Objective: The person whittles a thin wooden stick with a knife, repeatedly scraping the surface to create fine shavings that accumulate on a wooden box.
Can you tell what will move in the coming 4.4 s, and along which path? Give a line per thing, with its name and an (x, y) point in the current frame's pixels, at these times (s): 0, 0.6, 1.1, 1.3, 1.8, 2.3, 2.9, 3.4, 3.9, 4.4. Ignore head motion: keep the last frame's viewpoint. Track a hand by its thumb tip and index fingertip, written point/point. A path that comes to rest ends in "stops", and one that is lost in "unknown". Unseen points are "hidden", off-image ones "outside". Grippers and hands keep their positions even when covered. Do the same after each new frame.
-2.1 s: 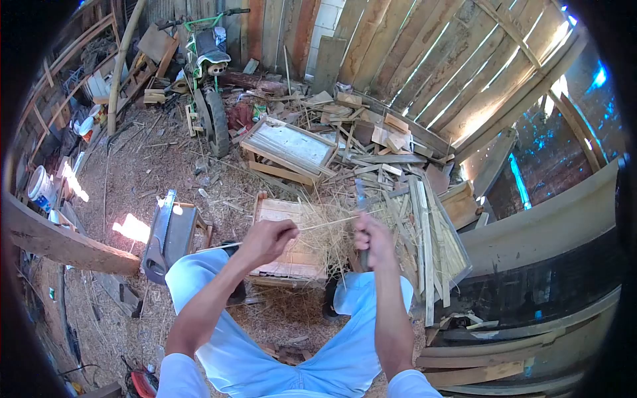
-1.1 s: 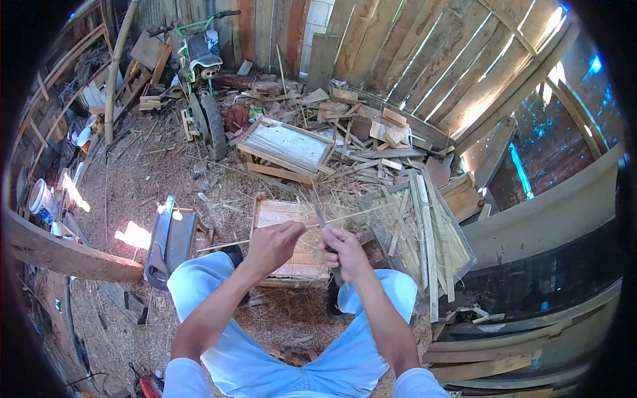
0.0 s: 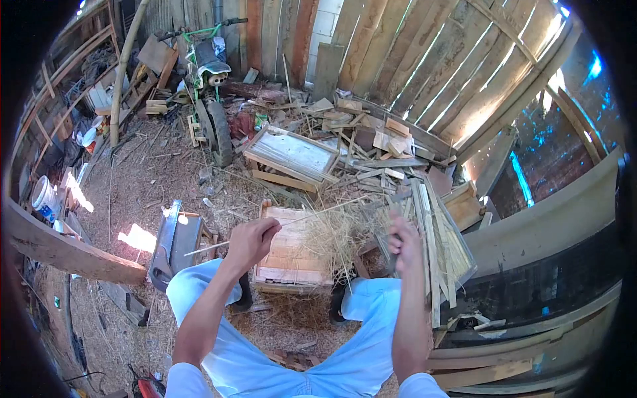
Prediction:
knife with dark handle: (394, 219) (356, 220) (348, 224) (351, 225) (377, 223) (397, 215) (339, 222) (406, 223) (328, 224) (336, 226)
thin wooden stick: (279, 225) (304, 234) (308, 238) (308, 239) (303, 242) (283, 228) (306, 234) (278, 228) (308, 237) (307, 236)
left hand: (278, 227)/(275, 226) (304, 235)/(302, 234) (311, 240)/(311, 237) (312, 241)/(310, 238) (305, 244)/(302, 242) (283, 228)/(280, 227) (307, 237)/(310, 235) (277, 231)/(279, 230) (310, 237)/(309, 236) (310, 239)/(308, 238)
right hand: (400, 217)/(392, 212) (359, 223)/(347, 220) (352, 225)/(340, 226) (354, 225)/(344, 226) (379, 220)/(368, 220) (405, 214)/(396, 211) (342, 224)/(331, 226) (409, 216)/(400, 216) (332, 225)/(320, 230) (339, 228)/(327, 230)

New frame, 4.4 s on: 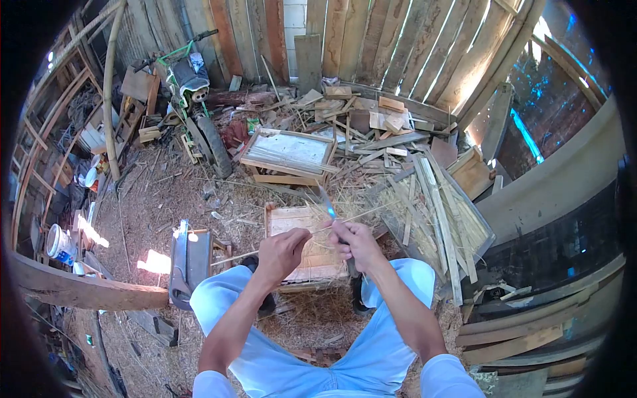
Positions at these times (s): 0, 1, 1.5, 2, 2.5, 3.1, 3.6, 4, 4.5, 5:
knife with dark handle: (334, 219) (380, 210) (411, 201) (326, 221) (328, 225) (357, 211) (326, 225) (344, 218) (351, 222) (358, 220)
thin wooden stick: (306, 235) (297, 243) (277, 231) (310, 234) (307, 234) (297, 233) (303, 233) (302, 236) stops
left hand: (309, 238)/(307, 236) (296, 244)/(296, 242) (276, 233)/(273, 234) (312, 234)/(311, 232) (309, 237)/(310, 236) (297, 238)/(300, 236) (304, 238)/(307, 236) (301, 239)/(305, 237) (301, 244)/(305, 241) (299, 243)/(302, 241)
right hand: (337, 221)/(326, 224) (380, 206)/(369, 210) (418, 193)/(408, 191) (326, 222)/(316, 227) (332, 224)/(319, 227) (357, 214)/(346, 217) (330, 226)/(317, 226) (349, 219)/(336, 222) (354, 220)/(346, 225) (360, 217)/(355, 223)

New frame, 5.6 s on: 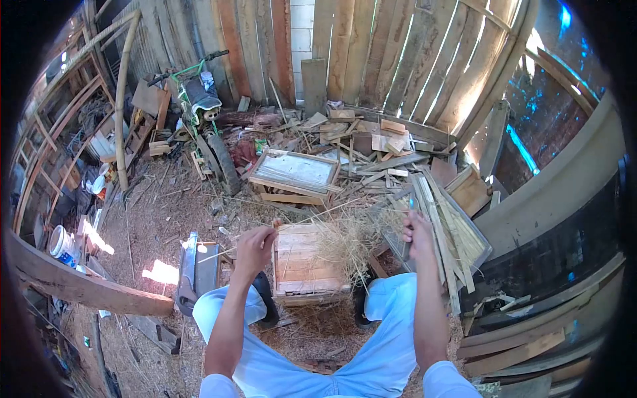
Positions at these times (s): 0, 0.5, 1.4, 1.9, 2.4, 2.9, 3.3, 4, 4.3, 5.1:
knife with dark handle: (411, 213) (391, 206) (397, 164) (353, 198) (399, 169) (349, 250) (341, 268) (370, 221) (430, 195) (322, 258)
thin wooden stick: (278, 228) (297, 229) (331, 199) (247, 204) (371, 167) (390, 137) (420, 175) (379, 211) (392, 219) (399, 162)
left hand: (274, 232)/(272, 231) (295, 231)/(292, 230) (320, 213)/(321, 204) (267, 207)/(266, 198) (288, 284)/(305, 266) (307, 270)/(316, 265) (323, 288)/(325, 283) (307, 291)/(309, 287) (299, 295)/(301, 295) (317, 264)/(323, 267)
right hand: (412, 208)/(406, 209) (387, 203)/(383, 201) (378, 164)/(376, 160) (352, 187)/(332, 195) (375, 163)/(365, 154) (359, 254)/(336, 236) (353, 278)/(329, 262) (388, 218)/(376, 219) (434, 194)/(418, 186) (331, 264)/(313, 249)

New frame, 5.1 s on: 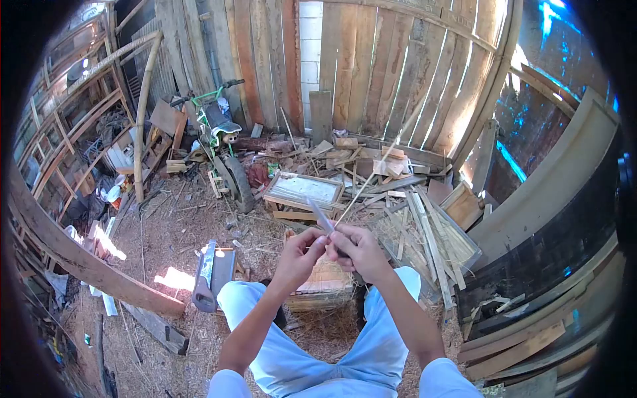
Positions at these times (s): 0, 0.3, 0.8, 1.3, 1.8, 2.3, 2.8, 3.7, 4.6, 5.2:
knife with dark handle: (329, 230) (336, 231) (402, 194) (340, 234) (393, 199) (340, 231) (366, 210) (405, 193) (395, 196) (410, 197)
thin wooden stick: (379, 165) (381, 179) (369, 215) (390, 195) (372, 206) (395, 192) (389, 194) (378, 199) (390, 207) (386, 217)
left hand: (326, 236)/(330, 240) (324, 242)/(327, 246) (300, 261)/(302, 266) (324, 251)/(326, 255) (303, 256)/(304, 258) (328, 248)/(327, 249) (324, 251)/(325, 253) (308, 255)/(310, 257) (313, 257)/(314, 257) (302, 266)/(303, 264)
right hand: (335, 232)/(323, 225) (341, 231)/(328, 233) (405, 193)/(394, 191) (344, 234)/(330, 240) (397, 198)/(383, 200) (346, 232)/(334, 237) (369, 210)/(358, 218) (408, 194)/(394, 194) (398, 196)/(383, 204) (414, 194)/(405, 201)

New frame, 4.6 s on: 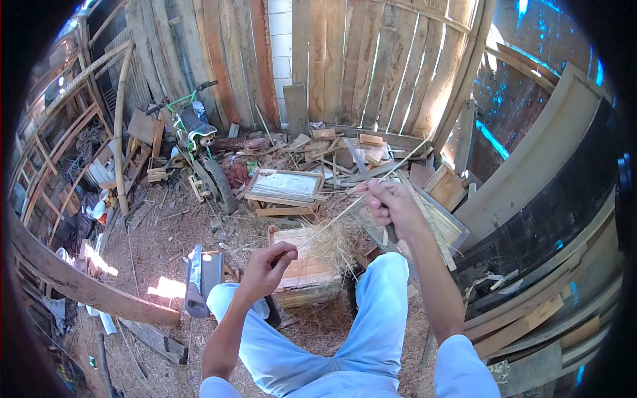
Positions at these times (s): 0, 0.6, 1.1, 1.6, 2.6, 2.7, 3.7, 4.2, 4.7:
knife with dark handle: (369, 181) (386, 181) (404, 185) (357, 193) (415, 171) (414, 171) (316, 233) (319, 234) (343, 215)
thin wooden stick: (366, 193) (363, 204) (342, 174) (364, 185) (342, 199) (340, 194) (361, 145) (365, 145) (382, 173)
left hand: (292, 251)/(294, 251) (283, 261)/(284, 259) (272, 243)/(278, 245) (287, 256)/(290, 256) (268, 258)/(271, 259) (267, 257)/(269, 258) (304, 235)/(305, 230) (304, 236)/(309, 232) (309, 247)/(310, 245)
right hand: (372, 181)/(358, 190) (390, 177)/(381, 185) (405, 178)/(392, 171) (360, 192)/(344, 194) (415, 165)/(402, 168) (415, 167)/(402, 168) (326, 234)/(315, 226) (326, 242)/(317, 230) (347, 221)/(332, 213)

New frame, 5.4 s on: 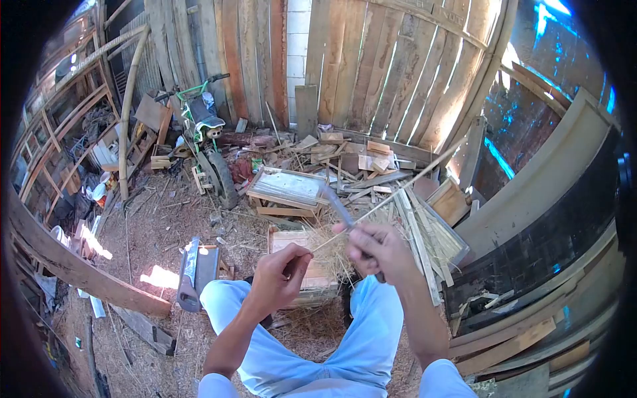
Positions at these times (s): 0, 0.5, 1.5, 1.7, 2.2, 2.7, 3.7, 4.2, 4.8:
knife with dark handle: (351, 224) (382, 201) (372, 200) (384, 207) (382, 205) (372, 212) (376, 218) (355, 239) (386, 200)
thin wooden stick: (393, 196) (382, 200) (375, 196) (372, 204) (378, 207) (382, 207) (386, 207) (381, 205) (373, 214)
left hand: (310, 257)/(309, 256) (298, 262)/(297, 261) (315, 252)/(316, 252) (311, 257)/(312, 259) (309, 259)/(311, 268) (314, 261)/(313, 276) (333, 259)/(334, 252) (329, 258)/(334, 260) (325, 260)/(327, 259)
right hand: (356, 231)/(340, 228) (387, 204)/(372, 198) (377, 205)/(363, 196) (385, 203)/(372, 196) (379, 214)/(363, 207) (383, 217)/(364, 212) (377, 226)/(356, 217) (366, 232)/(349, 224) (387, 211)/(371, 204)

